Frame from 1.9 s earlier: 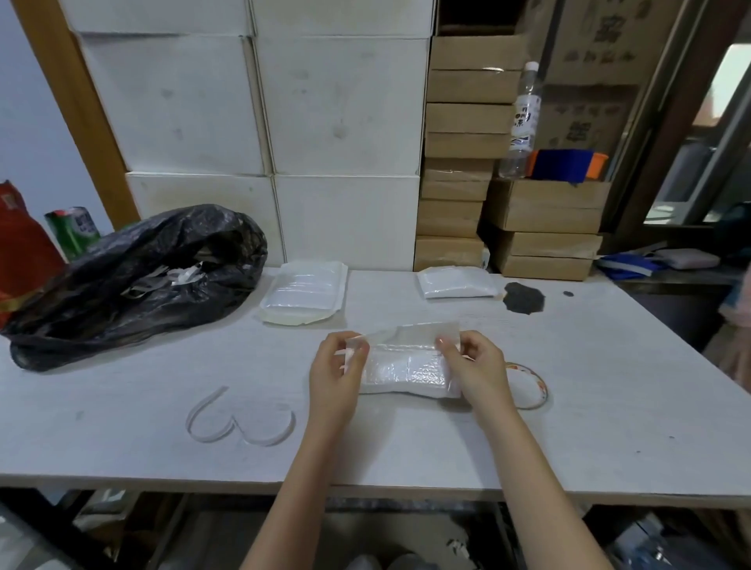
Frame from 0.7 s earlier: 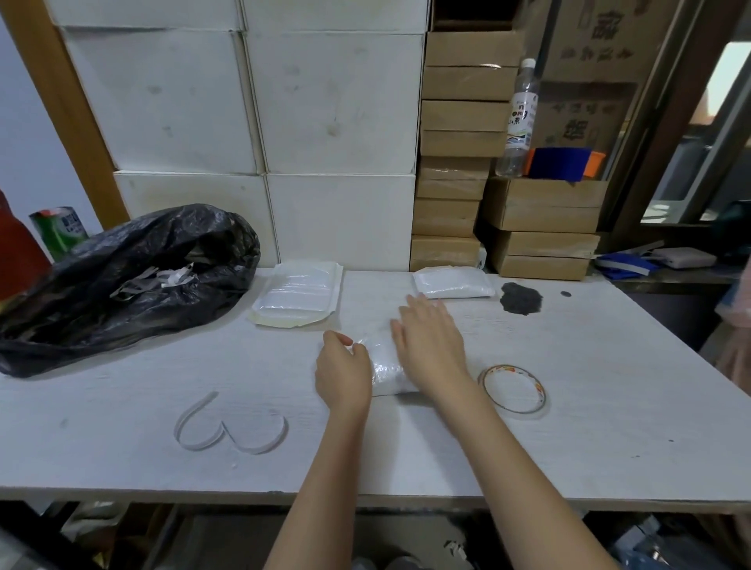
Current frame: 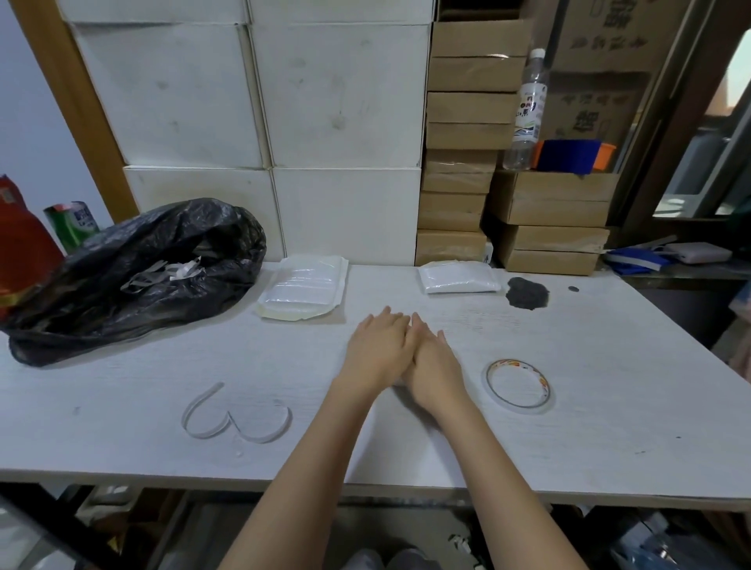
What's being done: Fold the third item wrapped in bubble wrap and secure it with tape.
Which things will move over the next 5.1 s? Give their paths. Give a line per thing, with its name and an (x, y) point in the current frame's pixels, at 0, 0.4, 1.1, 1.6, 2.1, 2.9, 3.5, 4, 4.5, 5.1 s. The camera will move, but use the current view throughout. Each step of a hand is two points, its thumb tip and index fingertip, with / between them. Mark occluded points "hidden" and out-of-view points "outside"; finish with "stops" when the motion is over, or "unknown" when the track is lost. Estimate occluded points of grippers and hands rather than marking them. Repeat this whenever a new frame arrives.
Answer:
bubble-wrapped white packet: (399, 370) (401, 367) (392, 343) (383, 275) (377, 262) (385, 271) stops
bubble-wrapped packet with yellowish edge: (304, 287) (304, 287) (304, 287) (304, 287) (304, 287) (299, 308) (383, 368) (409, 406) (407, 387) (410, 353)
left hand: (414, 320)/(412, 329) (401, 321)/(410, 328) (375, 345)/(376, 322) (367, 289)/(374, 271) (365, 270)/(371, 259) (291, 314)/(308, 305) (376, 373)/(391, 358) (345, 403)/(388, 384) (358, 422)/(377, 396) (372, 344)/(356, 356)
right hand: (392, 350)/(398, 320) (403, 327)/(398, 321) (397, 346)/(401, 316) (388, 290)/(392, 269) (381, 258)/(394, 261) (320, 328)/(316, 317) (409, 390)/(397, 369) (497, 436)/(444, 403) (454, 424)/(443, 399) (432, 355)/(465, 373)

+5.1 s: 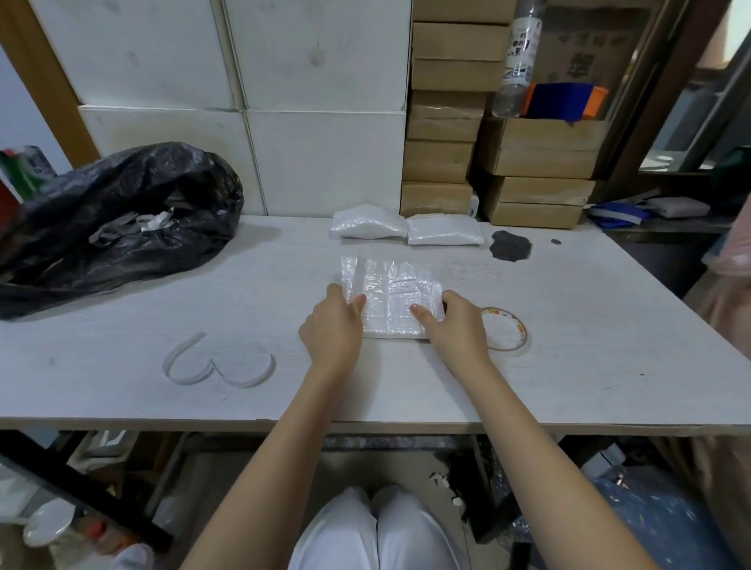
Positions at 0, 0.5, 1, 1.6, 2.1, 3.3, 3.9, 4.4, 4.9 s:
left hand: (355, 293)/(338, 305) (356, 296)/(339, 302) (385, 286)/(363, 249) (396, 317)/(378, 288) (390, 298)/(391, 257) (367, 291)/(368, 281) (384, 339)/(374, 286) (379, 339)/(380, 302) (380, 288)/(388, 283)
right hand: (414, 303)/(446, 319) (375, 306)/(390, 270) (380, 320)/(389, 283) (394, 320)/(394, 280) (400, 307)/(396, 274) (409, 308)/(413, 295) (408, 336)/(407, 309) (384, 312)/(391, 284) (376, 334)/(392, 295)

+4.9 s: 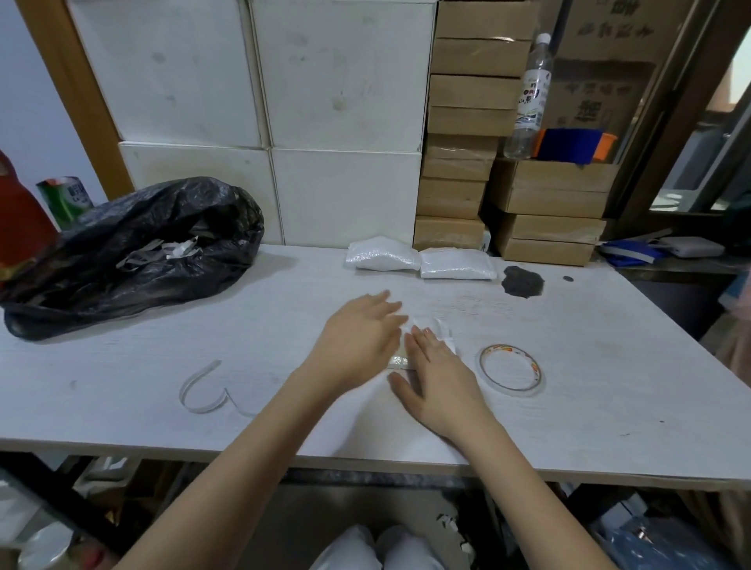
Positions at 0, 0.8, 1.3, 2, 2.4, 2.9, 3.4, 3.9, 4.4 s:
bubble-wrapped packet with yellowish edge: (405, 347) (428, 350) (425, 351) (409, 351) (401, 343) (393, 346) stops
thin roll of double-sided tape: (510, 368) (510, 368) (506, 364) (427, 298) (421, 310) (414, 317) (392, 322) (390, 321) (425, 311)
left hand: (395, 323)/(402, 318) (393, 344)/(408, 337) (377, 355)/(408, 343) (398, 329)/(404, 318) (399, 329)/(395, 293) (394, 327)/(387, 333) (363, 316)/(362, 324) (356, 314)/(365, 321) (373, 325)/(375, 330)
right hand: (390, 369)/(406, 329) (471, 319)/(462, 307) (488, 376)/(492, 372) (425, 325)/(427, 325) (410, 335)/(408, 342) (403, 341)/(402, 343) (424, 349)/(435, 308) (386, 352)/(408, 302) (400, 307)/(441, 293)

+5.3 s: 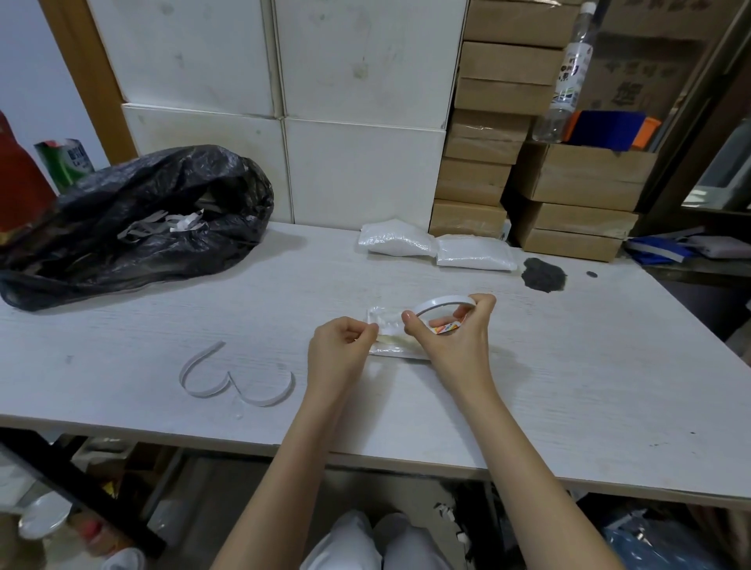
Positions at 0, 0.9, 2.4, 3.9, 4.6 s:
bubble-wrapped packet with yellowish edge: (401, 336) (398, 344) (424, 338) (448, 338) (425, 335)
thin roll of double-sided tape: (444, 316) (405, 302) (472, 329) (515, 335) (522, 335)
left hand: (373, 325)/(374, 336) (361, 340)/(369, 344) (425, 349)/(418, 348) (433, 326)/(435, 309) (447, 350)/(465, 353)
right hand: (402, 314)/(457, 299) (376, 317)/(414, 281) (440, 329)/(470, 311) (475, 328)/(477, 340) (472, 328)/(472, 335)

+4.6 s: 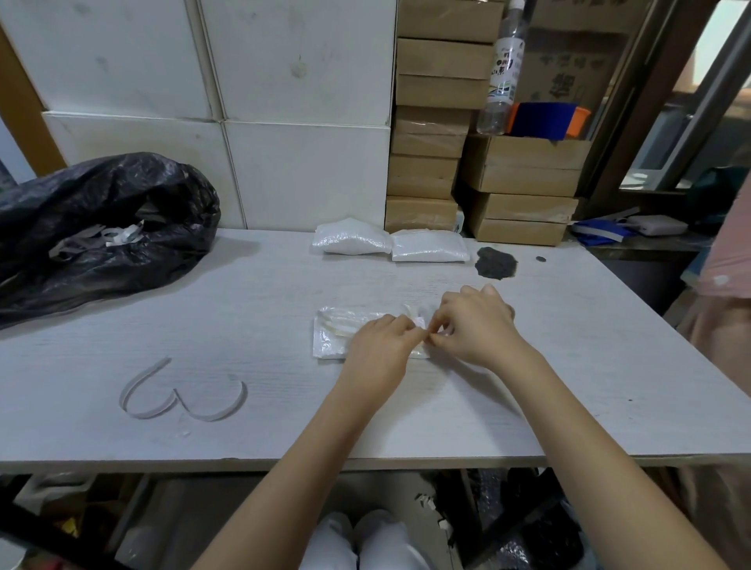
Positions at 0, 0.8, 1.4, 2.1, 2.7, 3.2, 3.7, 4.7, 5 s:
bubble-wrapped packet with yellowish edge: (370, 333) (367, 332) (370, 332) (366, 331) (355, 333) (352, 332) (370, 327) (363, 328) (362, 327)
thin roll of double-sided tape: (472, 323) (475, 337) (482, 340) (492, 346) stops
left hand: (400, 345)/(420, 345) (403, 349)/(414, 358) (395, 348)/(412, 341) (399, 327)/(396, 312) (340, 322)/(307, 310) (315, 342)/(312, 330) (315, 338)/(322, 322) (315, 342)/(303, 325) (312, 335)/(306, 318)
right hand: (423, 321)/(425, 328) (432, 337)/(435, 345) (460, 348)/(458, 323) (414, 324)/(409, 323) (366, 331)/(383, 326) (372, 320)/(379, 317) (336, 327)/(323, 325) (326, 331)/(324, 337) (327, 330)/(326, 335)

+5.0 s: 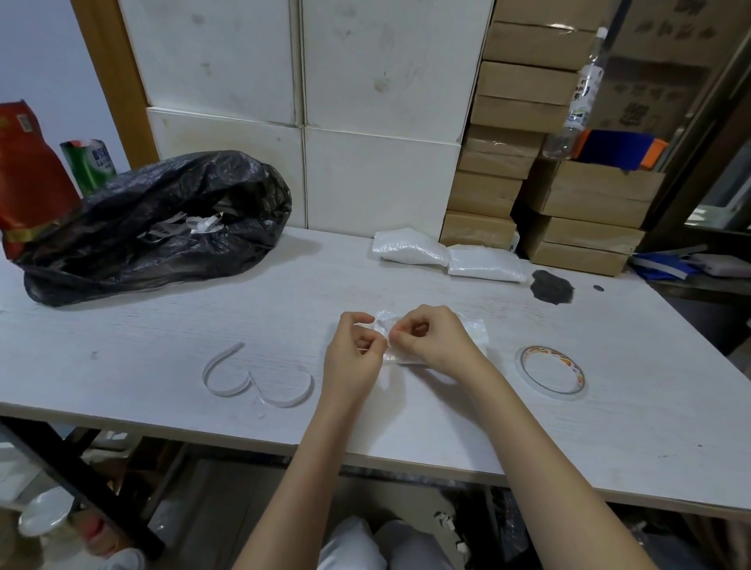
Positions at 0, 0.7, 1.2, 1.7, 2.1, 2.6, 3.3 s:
left hand: (378, 338)/(375, 320) (379, 342)/(374, 334) (371, 340)/(368, 332) (380, 344)/(369, 338) (375, 345)/(361, 338) (374, 341)/(363, 341) (374, 342)/(392, 322)
right hand: (392, 334)/(395, 339) (393, 347)/(383, 346) (386, 345)/(389, 343) (388, 349)/(385, 346) (384, 346)/(389, 345) (392, 331)/(395, 335) (440, 311)/(438, 310)

